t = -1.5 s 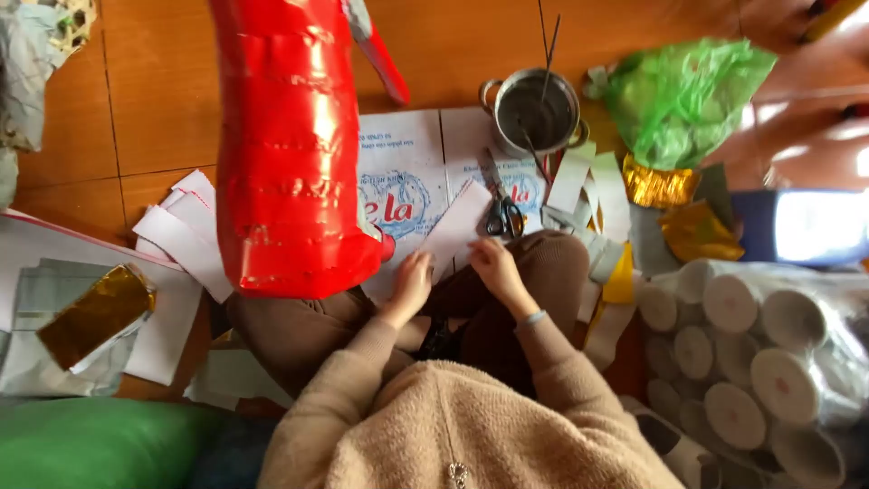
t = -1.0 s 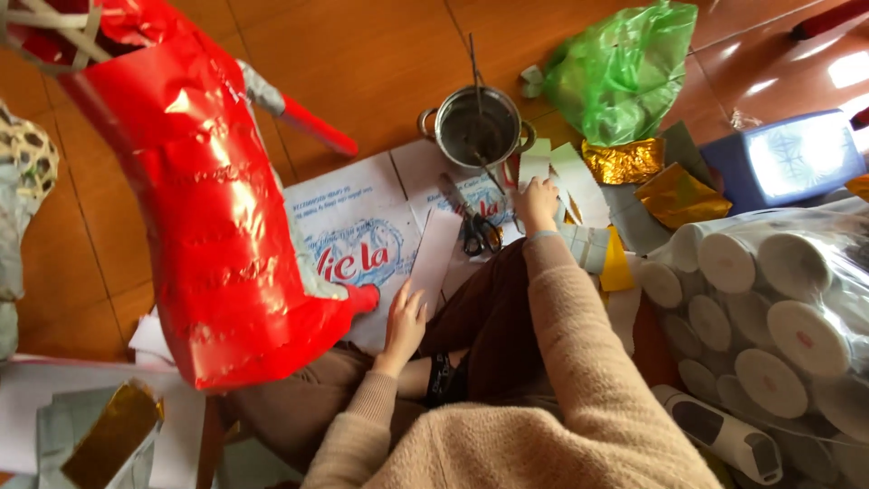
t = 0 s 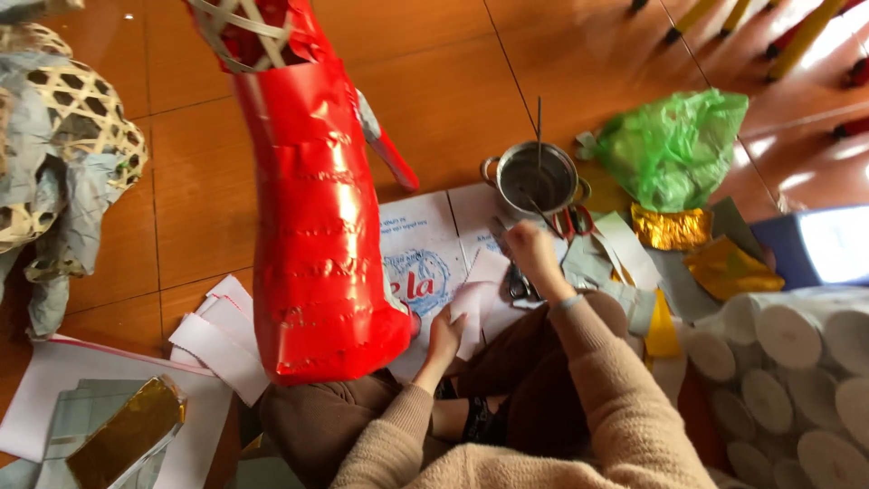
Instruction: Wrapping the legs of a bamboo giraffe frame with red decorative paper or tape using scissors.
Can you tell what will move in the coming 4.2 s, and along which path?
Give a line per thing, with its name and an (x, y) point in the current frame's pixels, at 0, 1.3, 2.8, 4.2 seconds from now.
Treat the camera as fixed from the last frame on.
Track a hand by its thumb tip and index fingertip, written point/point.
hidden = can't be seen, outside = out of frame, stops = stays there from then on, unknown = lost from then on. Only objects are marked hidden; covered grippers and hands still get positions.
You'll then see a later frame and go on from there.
short red paper strip with white back: (470, 310) (447, 296) (452, 307) (447, 316)
thin glue brush: (543, 217) (452, 279) (444, 284) (531, 249)
left hand: (466, 314)/(460, 302) (444, 312)/(440, 308) (448, 300)/(446, 303) (445, 327)/(439, 326)
right hand: (509, 234)/(508, 238) (492, 310)/(481, 289) (484, 316)/(467, 297) (520, 251)/(518, 254)

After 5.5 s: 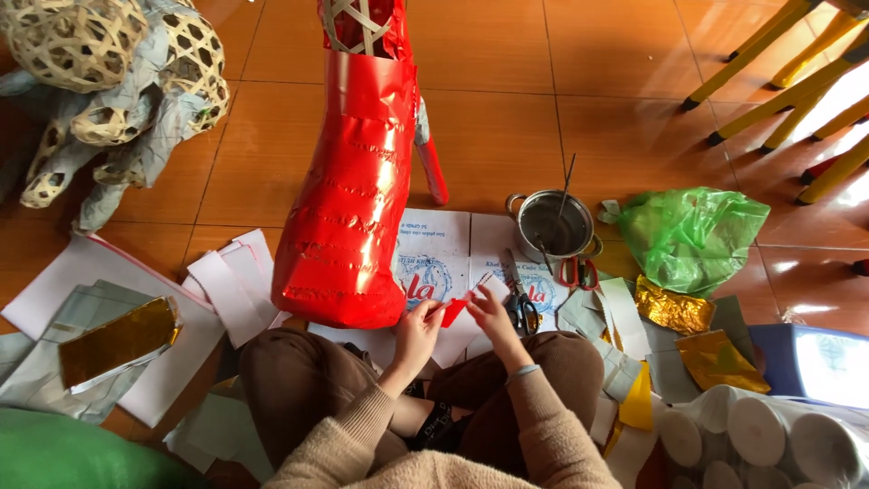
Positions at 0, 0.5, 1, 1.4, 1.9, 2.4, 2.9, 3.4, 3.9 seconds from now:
bamboo giraffe frame wrapped in red paper: (358, 174) (358, 174) (358, 174) (372, 158) (379, 155) (375, 158) (377, 169) (375, 160) (373, 156)
short red paper strip with white back: (454, 310) (442, 280) (369, 95) (379, 66) (382, 68) (382, 72) (381, 83) (378, 76) (376, 71)
left hand: (442, 312)/(446, 309) (413, 287)/(419, 283) (312, 77)/(334, 97) (332, 38)/(355, 55) (338, 48)/(354, 62) (352, 38)/(372, 45) (354, 27)/(369, 51) (347, 22)/(360, 52) (343, 27)/(358, 64)
right hand: (466, 301)/(479, 284) (479, 247)/(470, 243) (448, 78)/(434, 89) (435, 74)/(430, 88) (431, 72)/(432, 62) (437, 56)/(423, 35) (431, 56)/(423, 34) (431, 93)/(424, 72) (418, 96)/(416, 54)

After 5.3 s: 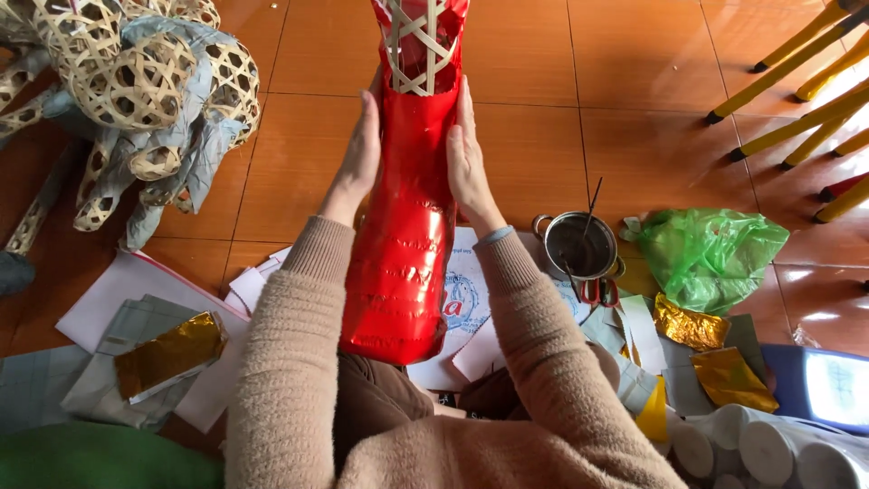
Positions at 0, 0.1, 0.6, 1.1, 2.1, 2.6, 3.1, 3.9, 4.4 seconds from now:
bamboo giraffe frame wrapped in red paper: (410, 190) (408, 190) (407, 202) (401, 208) stops
long red paper strip with white back: hidden hidden hidden hidden (245, 316) (245, 316) (215, 316) (373, 405) (411, 440)
left hand: (366, 100)/(373, 83) (361, 99)/(369, 84) (352, 170)/(364, 168) (359, 281)/(357, 262) (355, 321)/(336, 283) (264, 358)/(258, 365) (225, 354)/(218, 353) (362, 424)/(358, 402) (388, 430)/(392, 424)
right hand: (453, 125)/(461, 83) (462, 121)/(457, 84) (462, 186)/(458, 154) (471, 290)/(463, 275) (431, 343)/(437, 332) (446, 372)/(449, 368) (446, 373)/(448, 369) (385, 459)/(379, 447) (400, 453)/(397, 454)

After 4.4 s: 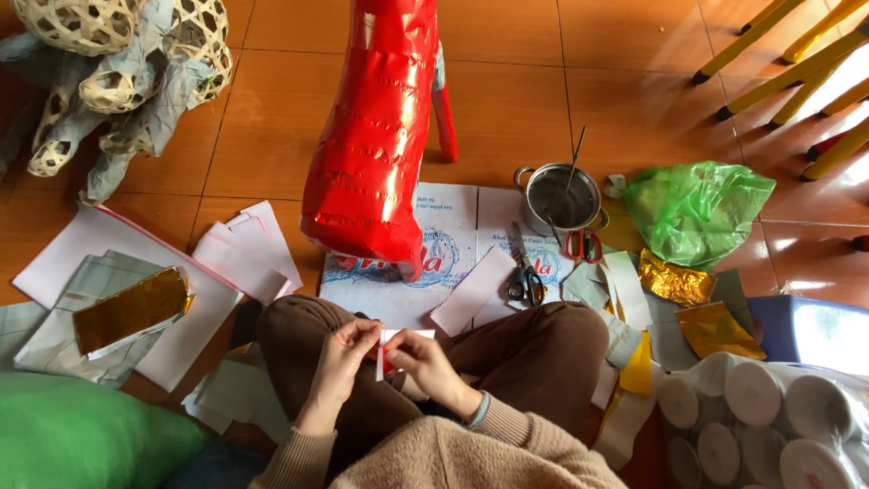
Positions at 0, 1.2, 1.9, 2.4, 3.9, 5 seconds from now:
long red paper strip with white back: (401, 345) (398, 335) (392, 346) (430, 307) (470, 314) (483, 294)
left hand: (378, 334)/(382, 331) (376, 342)/(394, 336) (382, 341)/(389, 344) (445, 289)/(448, 255) (467, 286)/(472, 287) (433, 275)/(442, 279)
right hand: (390, 354)/(387, 353) (470, 279)/(469, 278) (443, 301)/(441, 300) (465, 281)/(464, 274) (483, 289)/(483, 290) (497, 270)/(499, 270)

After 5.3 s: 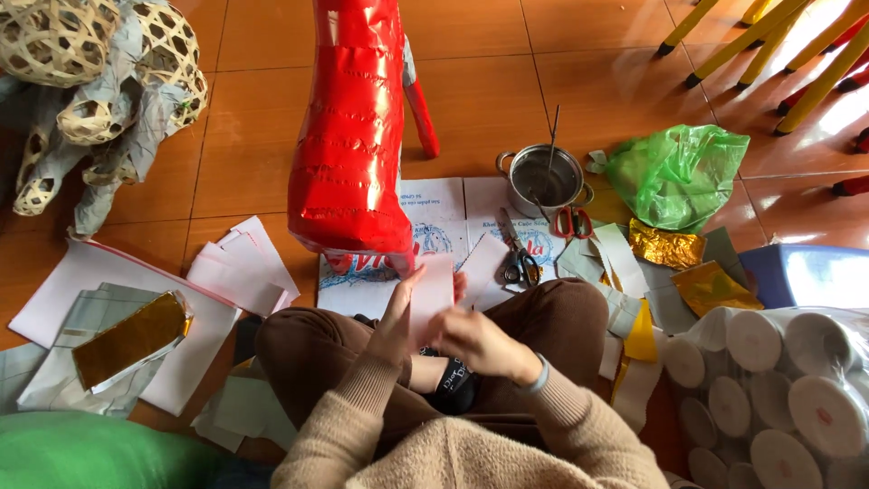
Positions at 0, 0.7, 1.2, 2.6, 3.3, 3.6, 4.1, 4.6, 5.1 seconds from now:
long red paper strip with white back: (432, 296) (482, 296) (488, 285) (439, 307) (449, 278) (440, 280) (443, 300) (442, 309) (462, 306)
black-handled scissors: (519, 258) (519, 258) (519, 258) (517, 246) (505, 281) (510, 315) (507, 328) (496, 328) (504, 283)
left hand: (419, 260)/(454, 268) (424, 212)/(453, 188) (477, 259)/(485, 224) (431, 272)/(452, 282) (459, 248)/(458, 245) (453, 250)/(458, 238) (463, 296)/(469, 296) (467, 306)/(471, 308) (481, 298)/(485, 302)
right hand: (432, 344)/(439, 347) (534, 368)/(531, 367) (497, 262)/(519, 227) (519, 265)/(519, 243) (504, 300)/(499, 271) (535, 359)/(492, 309) (550, 361)/(487, 326) (518, 361)/(480, 332) (486, 308)/(500, 257)

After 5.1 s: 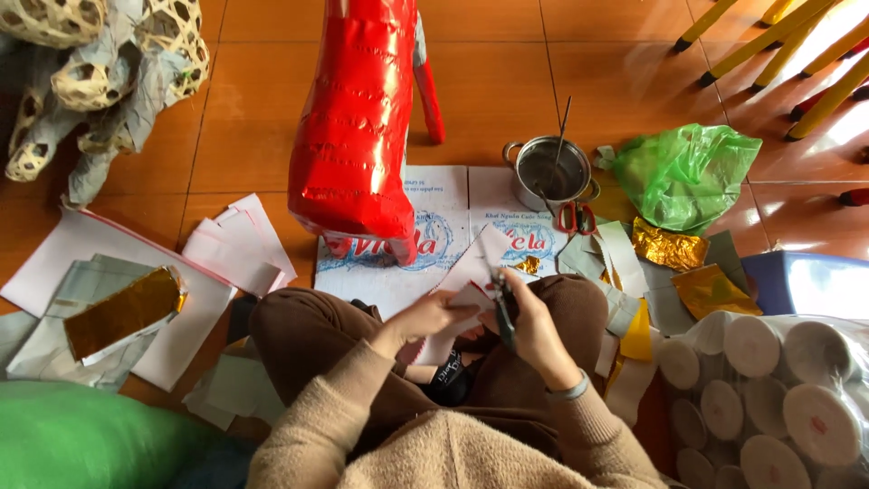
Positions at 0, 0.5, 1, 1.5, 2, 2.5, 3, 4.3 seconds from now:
long red paper strip with white back: (455, 315) (467, 329) (464, 279) (439, 277) (458, 255) (462, 269) (465, 277) (469, 269)
black-handled scissors: (500, 296) (520, 291) (488, 312) (463, 327) (473, 331) (482, 321) (480, 315) (570, 235)
left hand: (475, 308)/(479, 312) (469, 334)/(473, 322) (456, 297)/(478, 305) (449, 257)/(463, 269) (447, 268)/(443, 231) (440, 275)/(450, 250) (452, 284)/(460, 260) (480, 275)/(468, 263)
right hand: (480, 320)/(497, 269) (495, 314)/(508, 271) (503, 315)/(480, 287) (466, 333)/(455, 306) (504, 344)/(458, 325) (500, 321)/(465, 312) (490, 311)/(465, 313) (478, 252)/(484, 255)

